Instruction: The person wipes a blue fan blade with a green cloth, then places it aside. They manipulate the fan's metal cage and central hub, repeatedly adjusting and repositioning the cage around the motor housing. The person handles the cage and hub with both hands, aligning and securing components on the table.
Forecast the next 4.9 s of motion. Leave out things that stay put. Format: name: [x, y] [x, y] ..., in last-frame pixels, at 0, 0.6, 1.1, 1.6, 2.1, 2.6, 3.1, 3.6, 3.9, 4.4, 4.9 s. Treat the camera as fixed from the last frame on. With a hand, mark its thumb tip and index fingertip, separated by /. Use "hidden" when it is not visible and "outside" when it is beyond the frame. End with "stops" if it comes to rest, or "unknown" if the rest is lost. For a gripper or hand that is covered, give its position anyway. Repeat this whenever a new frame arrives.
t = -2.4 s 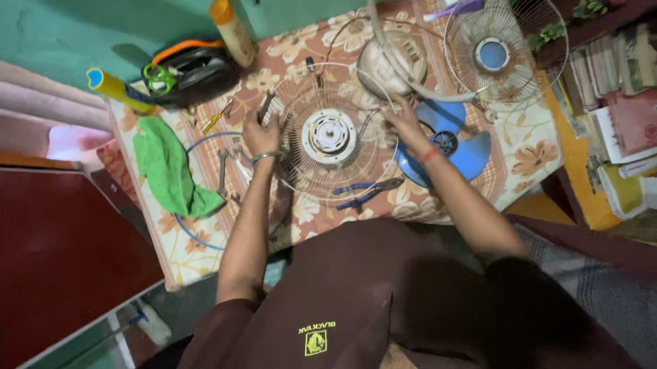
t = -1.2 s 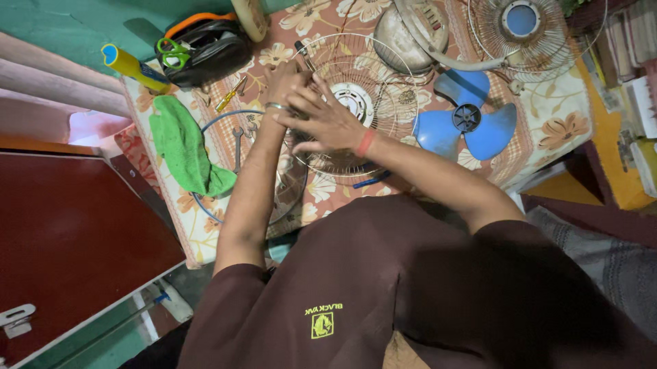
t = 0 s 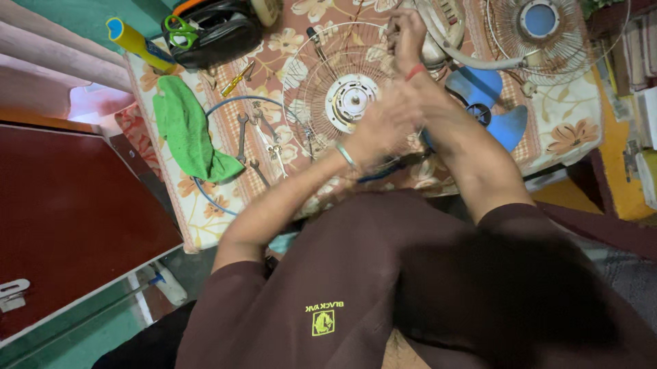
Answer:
dark metal hand tool: hidden [316, 91] [320, 93] [319, 94] hidden hidden hidden hidden hidden [292, 94] [290, 94]
left hand: [404, 120]/[417, 109] [305, 90]/[313, 82] [310, 93]/[317, 86] [308, 95]/[318, 90] [297, 105]/[295, 96] [279, 93]/[307, 88] [289, 91]/[310, 87] [288, 91]/[314, 87] [291, 94]/[311, 88] [302, 99]/[285, 80] [322, 107]/[326, 104]
right hand: [402, 18]/[394, 13] [346, 122]/[348, 75] [346, 124]/[343, 82] [345, 122]/[347, 76] [343, 121]/[342, 79] [333, 97]/[339, 92] stops

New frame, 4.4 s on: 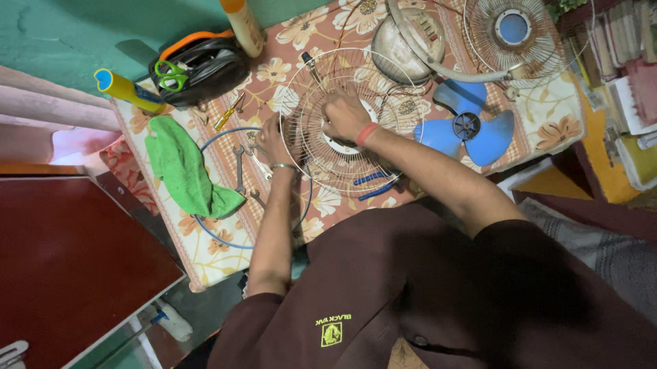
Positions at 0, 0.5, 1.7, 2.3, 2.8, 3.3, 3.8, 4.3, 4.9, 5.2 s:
left hand: [296, 131]/[277, 116] [315, 135]/[318, 131] [303, 123]/[314, 116] [299, 123]/[316, 125] [309, 130]/[320, 124] [309, 132]/[318, 129] stops

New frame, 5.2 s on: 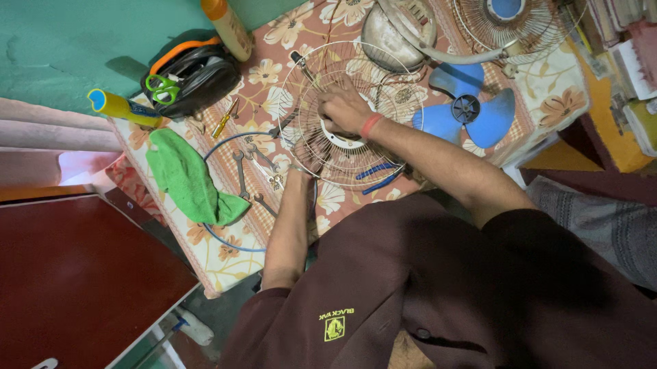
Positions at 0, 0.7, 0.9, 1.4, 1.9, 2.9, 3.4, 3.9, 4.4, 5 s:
white wire fan cage with motor hub: [347, 118] [345, 119] [347, 120] [352, 121] [352, 112] [356, 104] [356, 107] [353, 111] [349, 103] [348, 99]
left hand: [311, 130]/[317, 128] [275, 122]/[271, 119] [317, 123]/[318, 117] [315, 117]/[313, 111] [256, 157]/[247, 159] [304, 180]/[293, 184] [319, 212]/[313, 213] [336, 305]/[324, 279] [331, 274]/[326, 246] [319, 282]/[313, 259]
right hand: [329, 123]/[329, 120] [411, 94]/[426, 69] [417, 99]/[429, 86] [429, 100]/[398, 109] [425, 104]/[390, 111] [418, 120]/[390, 115] [420, 122]/[392, 119] [417, 120]/[390, 121] [415, 115]/[399, 126] [412, 105]/[387, 114]

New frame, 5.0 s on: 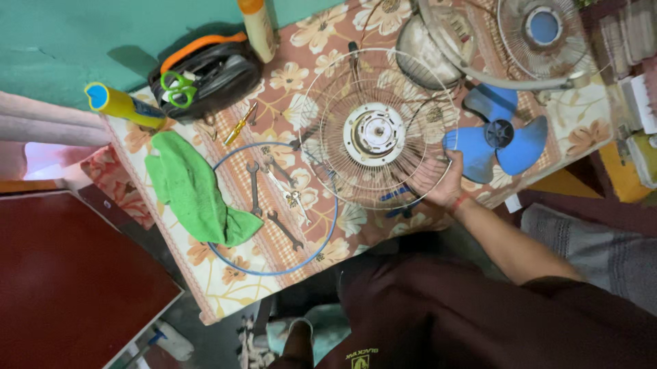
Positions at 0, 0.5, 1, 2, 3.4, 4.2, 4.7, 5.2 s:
white wire fan cage with motor hub: [377, 132] [378, 142] [367, 150] [379, 147] [355, 146] stops
small silver wrench: [301, 207] [301, 207] [293, 202] [278, 190] [272, 198] [363, 177] stops
left hand: [325, 314]/[318, 287] [350, 279]/[344, 269] [311, 199]/[295, 190] [297, 217]/[289, 213] [281, 214]/[277, 206] [371, 190]/[368, 187] stops
right hand: [449, 148]/[417, 152] [447, 160]/[413, 152] [435, 162]/[406, 159] [458, 157]/[426, 162] [393, 165]/[386, 162] [386, 166]/[382, 165] [387, 163]/[378, 158] [385, 165]/[378, 163]

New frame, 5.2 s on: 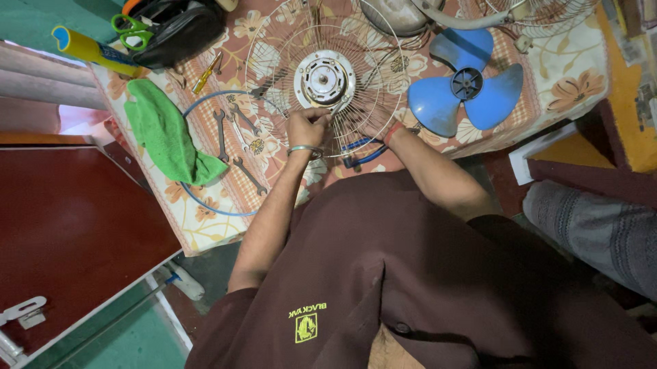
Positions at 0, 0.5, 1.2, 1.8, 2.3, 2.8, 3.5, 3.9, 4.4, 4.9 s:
small silver wrench: [335, 111] [336, 110] [336, 109] [320, 108] [287, 112] [294, 105] [299, 100] [302, 105] [305, 110] [280, 66]
left hand: [327, 116]/[326, 112] [331, 117]/[331, 113] [331, 115]/[330, 111] [315, 112]/[317, 107] [283, 107]/[282, 104] [286, 103]/[285, 101] [291, 99]/[291, 94] [294, 111]/[292, 100] [300, 117]/[295, 116] [280, 67]/[276, 67]
right hand: [355, 100]/[348, 99] [354, 102]/[346, 102] [352, 100]/[344, 100] [351, 99]/[342, 99] [352, 93]/[334, 97] [349, 90]/[316, 106] [353, 86]/[316, 99] [352, 88]/[317, 100] [354, 87]/[325, 100] [402, 57]/[417, 39]

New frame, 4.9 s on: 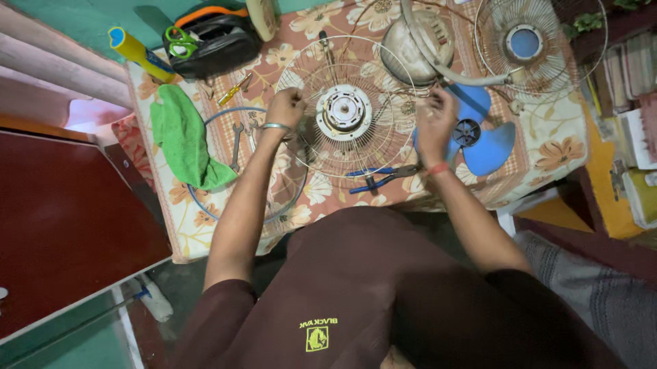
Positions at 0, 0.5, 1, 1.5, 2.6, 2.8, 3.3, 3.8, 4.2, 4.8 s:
small silver wrench: [306, 99] [306, 107] [306, 114] [307, 121] [314, 124] [316, 126] [322, 140] [232, 125] [252, 134] [252, 134]
left hand: [306, 101]/[302, 100] [327, 86]/[319, 81] [300, 101]/[298, 98] [302, 107]/[297, 108] [309, 120]/[303, 118] [310, 118]/[306, 117] [312, 143]/[309, 145] [239, 118]/[238, 121] [273, 139]/[270, 131] [307, 127]/[320, 124]
right hand: [416, 107]/[431, 94] [339, 117]/[346, 72] [340, 138]/[341, 85] [331, 134]/[343, 89] [327, 131]/[342, 92] [328, 131]/[342, 92] [326, 133]/[338, 93] [326, 134]/[333, 94] [329, 132]/[330, 128] [337, 125]/[335, 119]

